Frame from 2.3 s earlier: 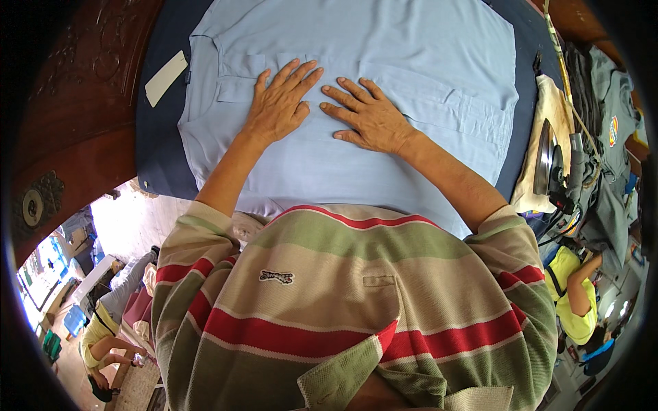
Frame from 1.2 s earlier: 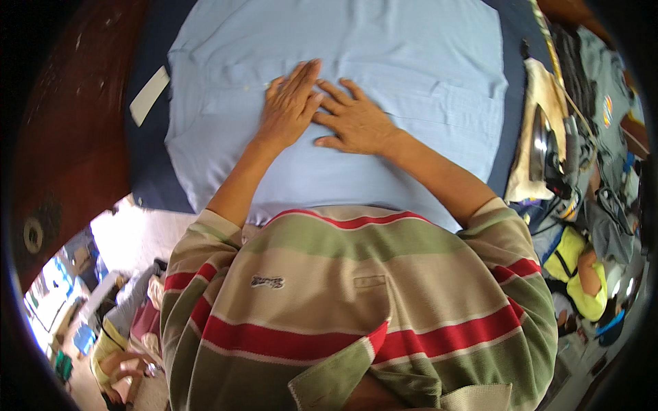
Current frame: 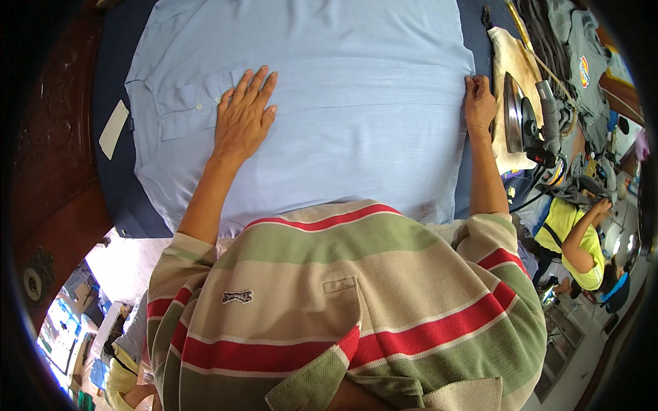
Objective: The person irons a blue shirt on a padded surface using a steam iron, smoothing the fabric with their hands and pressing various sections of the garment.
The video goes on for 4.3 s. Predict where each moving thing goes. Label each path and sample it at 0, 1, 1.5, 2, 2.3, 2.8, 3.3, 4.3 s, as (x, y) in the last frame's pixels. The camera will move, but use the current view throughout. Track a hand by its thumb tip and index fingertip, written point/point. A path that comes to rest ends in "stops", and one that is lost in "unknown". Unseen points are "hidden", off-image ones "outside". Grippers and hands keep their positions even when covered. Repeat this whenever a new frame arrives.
light blue shirt: (308, 92) (301, 91) (301, 92) (300, 93) (301, 93) (302, 92) (293, 86) (293, 86)
steam iron: (527, 121) (527, 121) (527, 121) (527, 121) (527, 121) (527, 121) (521, 114) (371, 119)
left hand: (269, 105)/(275, 75) (318, 105)/(316, 95) (312, 104)/(311, 101) (299, 113)/(313, 108) (298, 114)/(316, 108) (295, 112)/(316, 108) (294, 112)/(315, 109) (294, 120)/(315, 106)
right hand: (466, 77)/(474, 81) (331, 100)/(334, 93) (329, 105)/(333, 99) (343, 109)/(334, 107) (347, 115)/(332, 110) (428, 79)/(435, 57) (520, 82)/(546, 73) (402, 92)/(388, 57)

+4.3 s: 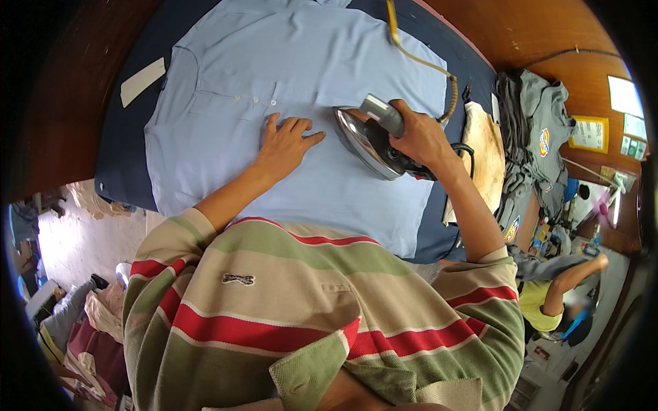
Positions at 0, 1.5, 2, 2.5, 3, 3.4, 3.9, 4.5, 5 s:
steam iron: (378, 141) (344, 112) (369, 155) (366, 151) (345, 140) (333, 125) (331, 126) (360, 129) (448, 199)
left hand: (300, 141)/(320, 134) (286, 116)/(294, 87) (300, 128)/(312, 103) (292, 125)/(292, 126) (280, 120)/(285, 119) (273, 121)/(277, 120) (272, 106)/(285, 86) (273, 99)/(281, 74) outside/(522, 393)
right hand: (395, 135)/(391, 107) (340, 87)/(361, 85) (376, 154)/(388, 137) (371, 151)/(384, 138) (346, 134)/(364, 122) (334, 111)/(354, 106) (331, 111)/(356, 110) (337, 116)/(354, 101) (445, 183)/(456, 173)

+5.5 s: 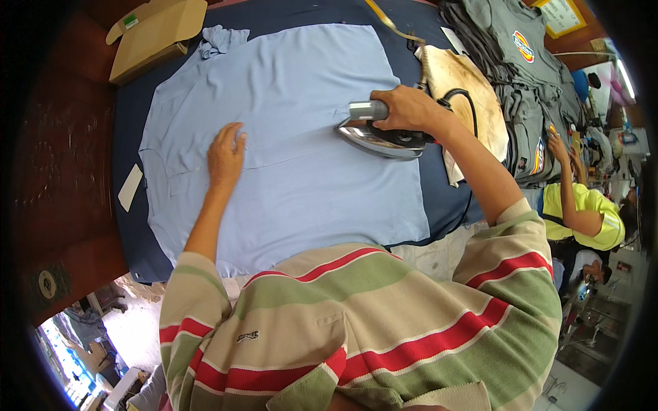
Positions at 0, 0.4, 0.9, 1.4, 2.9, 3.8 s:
steam iron: (382, 134) (376, 127) (374, 118) (388, 135) (480, 119) (473, 104)
left hand: (243, 136)/(240, 124) (216, 149)/(214, 149) (212, 151)/(211, 148) (334, 124)/(333, 118) (206, 104)/(204, 97) (309, 124)/(312, 102)
right hand: (379, 122)/(376, 103) (383, 129)/(377, 112) (376, 111)/(373, 97) (397, 138)/(393, 122) (484, 85)/(497, 88) (353, 113)/(353, 109)

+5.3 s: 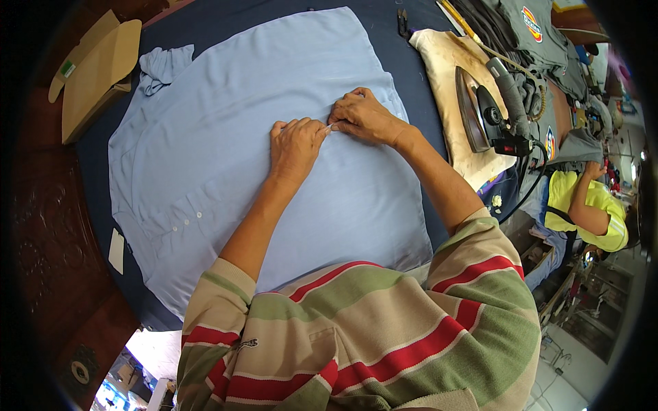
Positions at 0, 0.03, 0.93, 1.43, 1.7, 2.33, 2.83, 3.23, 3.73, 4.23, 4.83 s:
left hand: (328, 129)/(320, 133) (327, 129)/(319, 133) (326, 132)/(319, 133) (327, 134)/(323, 133) (329, 138)/(326, 135) (333, 146)/(331, 142) (275, 82)/(272, 62) (298, 87)/(293, 59) (338, 137)/(329, 136) (335, 134)/(325, 130) (336, 128)/(322, 130)
right hand: (334, 128)/(335, 126) (334, 128)/(335, 126) (368, 119)/(366, 112) (345, 131)/(344, 125) (356, 114)/(351, 108) (364, 131)/(355, 124) (359, 134)/(357, 129) (358, 132)/(356, 127) (363, 125)/(362, 120) (358, 125)/(362, 121) (358, 117)/(361, 109)

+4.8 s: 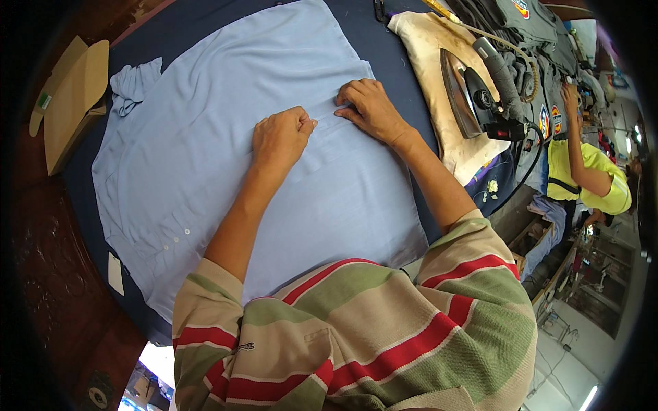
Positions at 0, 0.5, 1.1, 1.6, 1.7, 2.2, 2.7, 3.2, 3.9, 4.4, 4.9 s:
steam iron: (475, 95) (475, 95) (475, 95) (475, 95) (475, 95) (475, 95) (475, 95) (475, 95) (478, 97) (372, 125) (346, 132)
left hand: (316, 126)/(303, 130) (313, 122)/(299, 131) (303, 124)/(283, 137) (291, 130)/(283, 128) (286, 134)/(281, 130) (260, 143)/(271, 138) (271, 155)/(272, 144) (269, 176)/(262, 148) (270, 175)/(265, 146) stops
right hand: (340, 112)/(342, 103) (349, 123)/(347, 107) (362, 124)/(352, 102) unknown

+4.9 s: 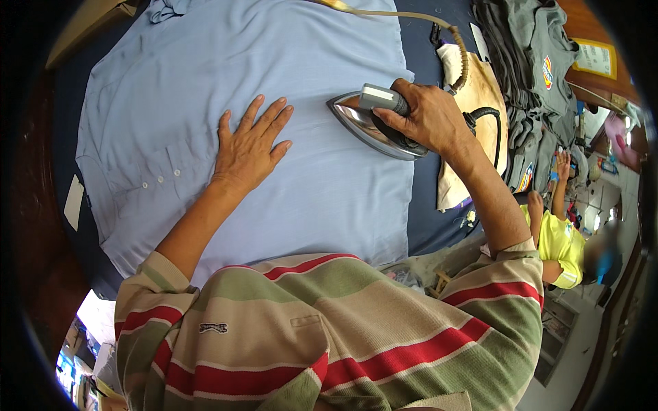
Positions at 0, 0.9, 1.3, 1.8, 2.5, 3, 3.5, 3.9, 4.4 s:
steam iron: (377, 123) (352, 124) (352, 122) (377, 88) (391, 147) (395, 130) (444, 144) (419, 176) (414, 169)
left hand: (286, 143)/(288, 109) (239, 130)/(240, 95) (189, 139)/(190, 110) (188, 134)/(189, 105) stops
right hand: (378, 110)/(397, 98) (346, 115)/(371, 100) (346, 107)/(371, 95) (380, 63)/(401, 53) (395, 157)/(407, 136) (394, 109)/(414, 103) (464, 107)/(473, 117) (433, 146)/(444, 149) (425, 148)/(438, 146)

